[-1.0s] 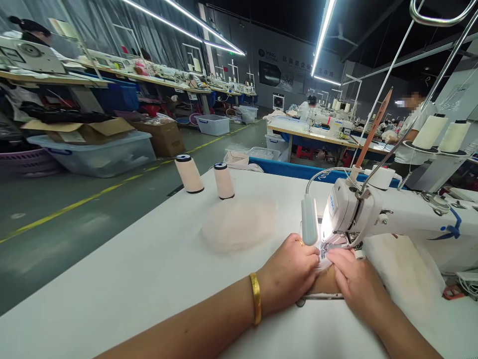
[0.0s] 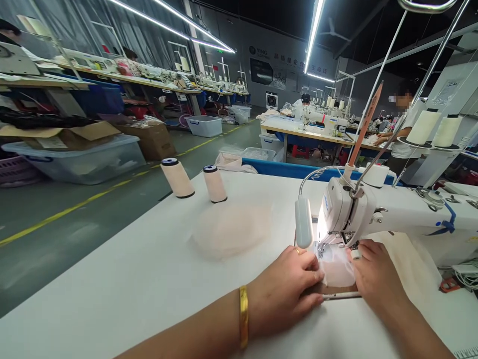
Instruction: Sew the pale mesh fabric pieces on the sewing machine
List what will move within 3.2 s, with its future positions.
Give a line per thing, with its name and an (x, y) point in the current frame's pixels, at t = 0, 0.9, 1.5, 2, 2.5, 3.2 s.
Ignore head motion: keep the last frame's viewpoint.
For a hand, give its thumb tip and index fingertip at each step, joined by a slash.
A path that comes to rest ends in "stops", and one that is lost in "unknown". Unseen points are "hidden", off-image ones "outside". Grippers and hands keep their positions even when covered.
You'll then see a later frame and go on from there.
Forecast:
pale sheer mesh fabric piece: (334, 269) (323, 269) (322, 259) (318, 251) (315, 248) (241, 317)
left hand: (318, 298)/(319, 291) (316, 287)/(315, 295) (313, 268)/(313, 281) (311, 244)/(312, 249) unknown
right hand: (354, 261)/(341, 265) (341, 279)/(321, 279) (342, 276)/(323, 278) (343, 273)/(320, 261) (341, 272)/(321, 266) (235, 348)/(248, 308)

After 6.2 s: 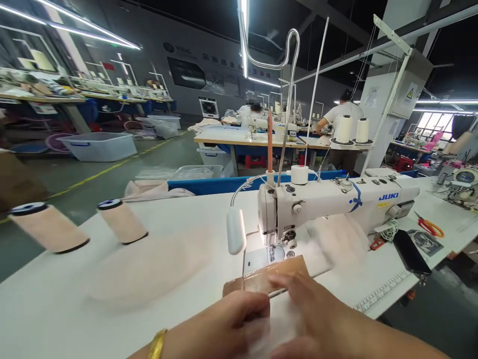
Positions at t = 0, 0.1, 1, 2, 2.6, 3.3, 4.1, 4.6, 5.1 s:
pale sheer mesh fabric piece: (270, 329) (267, 323) (263, 316) (266, 323) (267, 322) (271, 325) (274, 309) (276, 304) (270, 309)
right hand: outside/(271, 282) (266, 336)/(259, 289) (266, 286)/(274, 285) (273, 287)/(276, 290) (276, 282)/(279, 286) (281, 277)/(280, 283) (283, 269)/(274, 275) (286, 263)/(275, 265) (280, 325)/(276, 308)

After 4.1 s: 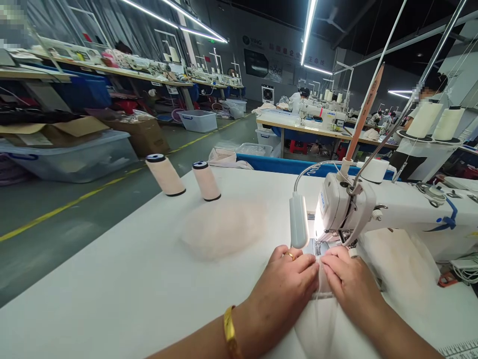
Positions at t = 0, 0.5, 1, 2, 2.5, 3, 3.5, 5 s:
pale sheer mesh fabric piece: (320, 304) (321, 300) (319, 305) (323, 264) (318, 281) (319, 291) (317, 284) (319, 275)
left hand: (311, 275)/(314, 283) (312, 271)/(315, 276) (302, 296)/(304, 305) unknown
right hand: (330, 265)/(319, 266) (334, 259)/(321, 256) (328, 328)/(327, 308) (334, 263)/(333, 271) (312, 326)/(322, 301) (322, 311)/(330, 312) (319, 298)/(327, 290) (330, 280)/(321, 284)

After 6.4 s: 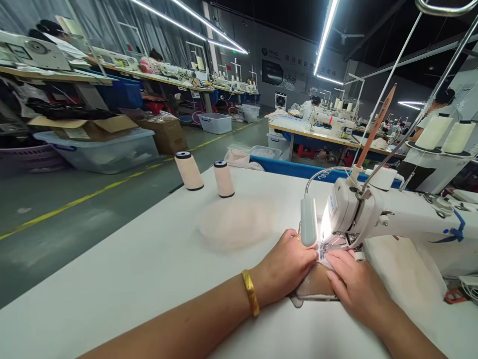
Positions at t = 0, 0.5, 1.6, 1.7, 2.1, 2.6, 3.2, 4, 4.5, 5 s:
pale sheer mesh fabric piece: (323, 261) (321, 274) (323, 273) (323, 273) (324, 273) (323, 267) (324, 257) hidden hidden (315, 282)
left hand: (312, 257)/(314, 266) (316, 287)/(308, 288) (311, 266)/(315, 278) (309, 272)/(315, 285) (309, 283)/(314, 302) (306, 277)/(312, 289) (313, 257)/(315, 263) unknown
right hand: (333, 270)/(324, 263) (331, 286)/(322, 288) (344, 277)/(327, 278) (343, 280)/(327, 283) (341, 291)/(329, 295) (339, 279)/(323, 277) (337, 269)/(323, 253) unknown

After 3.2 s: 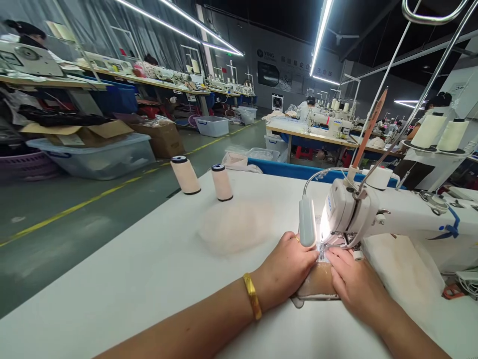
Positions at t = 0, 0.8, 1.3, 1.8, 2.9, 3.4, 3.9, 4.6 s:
pale sheer mesh fabric piece: (322, 257) hidden hidden (313, 283) (321, 281) (321, 282) (321, 285) outside

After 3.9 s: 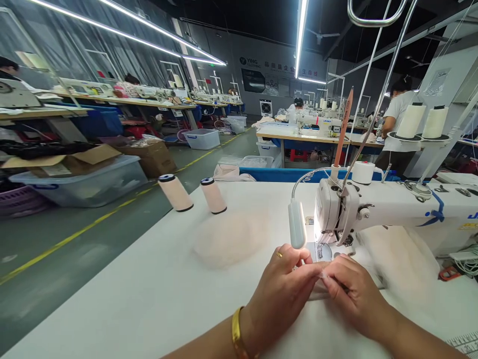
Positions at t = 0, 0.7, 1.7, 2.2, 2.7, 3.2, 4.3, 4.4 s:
pale sheer mesh fabric piece: (320, 283) outside (322, 298) (326, 291) (323, 288) (322, 282) (321, 278) (321, 276)
left hand: (310, 267)/(320, 275) (345, 355)/outside (317, 273)/(314, 289) (317, 274)/(320, 278) (315, 275)/(320, 280) (311, 276)/(314, 293) (310, 273)/(316, 282) (310, 270)/(315, 279)
right hand: (327, 277)/(330, 293) (349, 354)/outside (331, 273)/(323, 283) (334, 266)/(324, 272) (329, 283)/(330, 283) (329, 290)/(332, 296) (329, 283)/(322, 283) (330, 280)/(323, 283)

